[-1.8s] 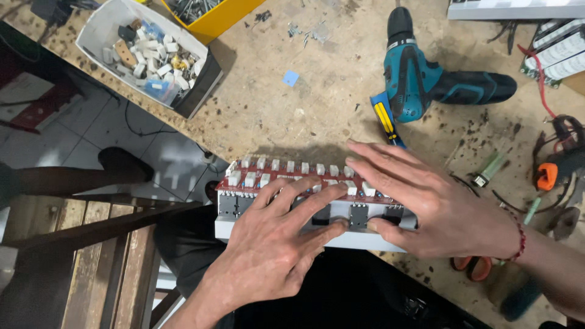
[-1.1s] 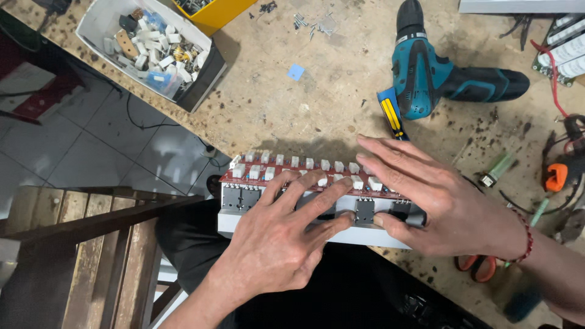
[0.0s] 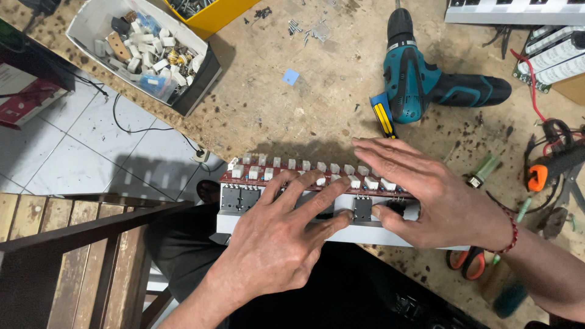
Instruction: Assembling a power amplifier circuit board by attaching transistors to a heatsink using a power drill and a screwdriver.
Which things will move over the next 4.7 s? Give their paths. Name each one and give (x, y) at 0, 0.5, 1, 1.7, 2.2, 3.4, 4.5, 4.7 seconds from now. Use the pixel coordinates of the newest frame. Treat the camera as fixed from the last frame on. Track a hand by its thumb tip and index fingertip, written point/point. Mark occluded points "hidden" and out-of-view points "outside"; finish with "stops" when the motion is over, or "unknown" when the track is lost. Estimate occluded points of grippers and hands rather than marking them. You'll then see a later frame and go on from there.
red circuit board with transistors on aluminium heatsink: (347, 199) (347, 198) (349, 198) (348, 199) (355, 198) (353, 189) stops
left hand: (318, 241)/(344, 217) (317, 240)/(345, 216) (319, 241)/(345, 217) (320, 239)/(345, 217) (327, 238)/(349, 216) (327, 228)/(350, 205) (333, 227)/(349, 207) (335, 226)/(351, 204)
right hand: (372, 205)/(355, 149) (372, 205)/(353, 150) (377, 200)/(357, 147) (375, 201)/(357, 149) (378, 212)/(360, 150) (379, 193)/(358, 137) (372, 201)/(360, 139) (371, 202)/(360, 141)

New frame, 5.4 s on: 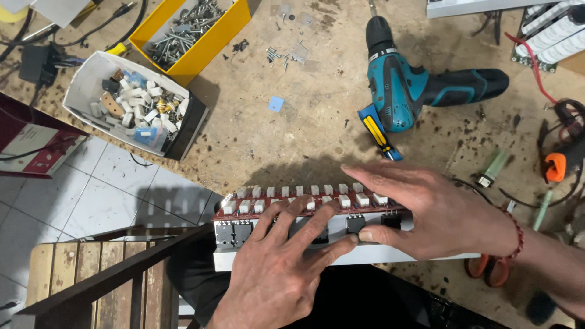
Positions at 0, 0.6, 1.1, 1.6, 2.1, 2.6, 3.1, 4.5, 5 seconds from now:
red circuit board with transistors on aluminium heatsink: (346, 215) (348, 216) (345, 216) (343, 214) (344, 214) (347, 214) (345, 216) (342, 230) (336, 221)
left hand: (320, 265)/(352, 240) (319, 264)/(354, 239) (317, 253)/(338, 230) (319, 254)/(338, 232) (316, 260)/(341, 233) (312, 262)/(341, 234) (325, 261)/(340, 237) (334, 256)/(343, 246) unknown
right hand: (366, 226)/(344, 167) (387, 227)/(361, 220) (392, 231)/(363, 220) (388, 257)/(364, 211) (382, 262)/(368, 212) (390, 253)/(373, 215) (364, 227)/(360, 187) (350, 78)/(346, 69) outside

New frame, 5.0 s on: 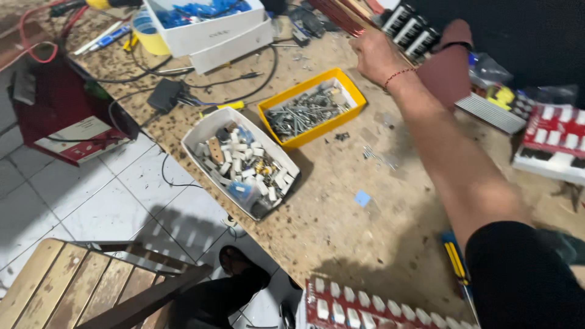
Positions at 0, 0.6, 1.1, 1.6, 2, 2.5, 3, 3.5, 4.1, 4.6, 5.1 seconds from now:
small silver screw: hidden hidden hidden hidden (474, 305) outside (443, 245) outside outside outside outside
right hand: (366, 54)/(365, 60) (385, 88)/(373, 84) (405, 148)/(392, 152) (463, 249)/(463, 246) (474, 309)/(477, 302) outside/(487, 326) (446, 251)/(440, 245) outside outside outside outside

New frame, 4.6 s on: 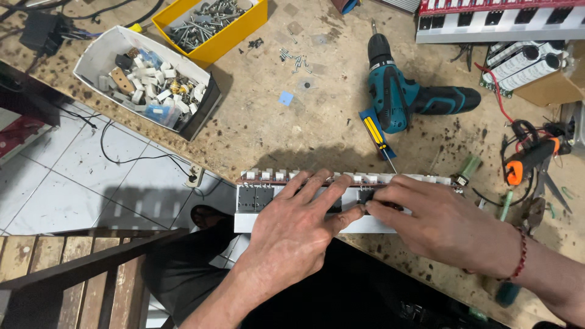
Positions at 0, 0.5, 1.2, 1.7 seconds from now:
small silver screw: (363, 207) (362, 202) (365, 197) (367, 194)
right hand: (390, 215)/(371, 209) (378, 204)/(386, 214) (380, 203)/(387, 213) (416, 121)/(404, 73)

